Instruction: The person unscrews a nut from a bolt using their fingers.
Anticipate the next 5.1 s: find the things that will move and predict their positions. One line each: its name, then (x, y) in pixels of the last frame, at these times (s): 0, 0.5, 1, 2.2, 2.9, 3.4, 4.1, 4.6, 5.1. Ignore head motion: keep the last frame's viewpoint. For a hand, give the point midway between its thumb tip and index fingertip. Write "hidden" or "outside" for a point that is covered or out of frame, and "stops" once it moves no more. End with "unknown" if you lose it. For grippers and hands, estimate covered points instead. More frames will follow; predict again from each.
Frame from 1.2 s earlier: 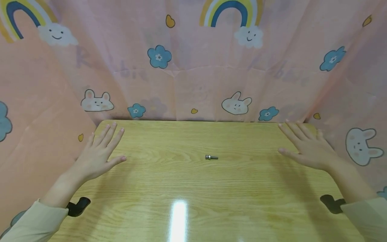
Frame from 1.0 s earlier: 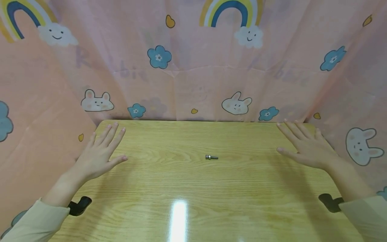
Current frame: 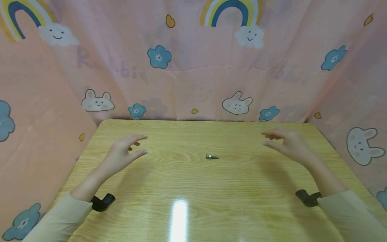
left hand: (153, 145) (169, 150) (186, 152) (211, 154) (214, 156) (214, 152) (210, 158) stops
right hand: (267, 138) (250, 143) (237, 148) (215, 157) (215, 158) (215, 154) (212, 155) stops

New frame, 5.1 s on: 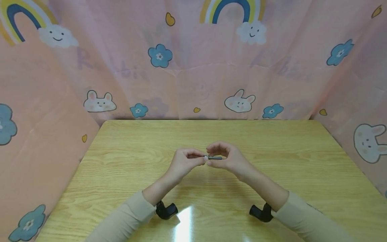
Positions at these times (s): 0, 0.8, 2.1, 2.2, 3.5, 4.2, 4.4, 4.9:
silver metal bolt: (212, 158) (210, 158) (208, 155) (211, 156) (209, 155) (206, 154) stops

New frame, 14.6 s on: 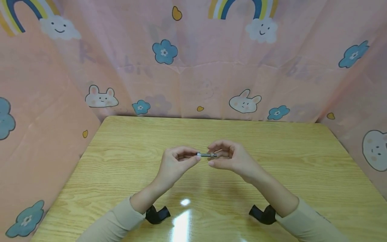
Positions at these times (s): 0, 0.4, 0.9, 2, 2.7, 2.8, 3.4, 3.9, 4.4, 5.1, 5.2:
right hand: (214, 155) (215, 153) (216, 152) (216, 154) (216, 151) (216, 153) (216, 149) (217, 150) (217, 154) (218, 148) (218, 149)

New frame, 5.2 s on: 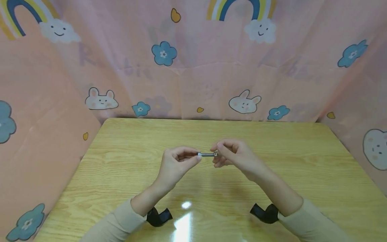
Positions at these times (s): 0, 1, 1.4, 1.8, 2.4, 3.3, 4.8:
right hand: (218, 149) (217, 151) (217, 149) (214, 150) (215, 149) (217, 153) (217, 157)

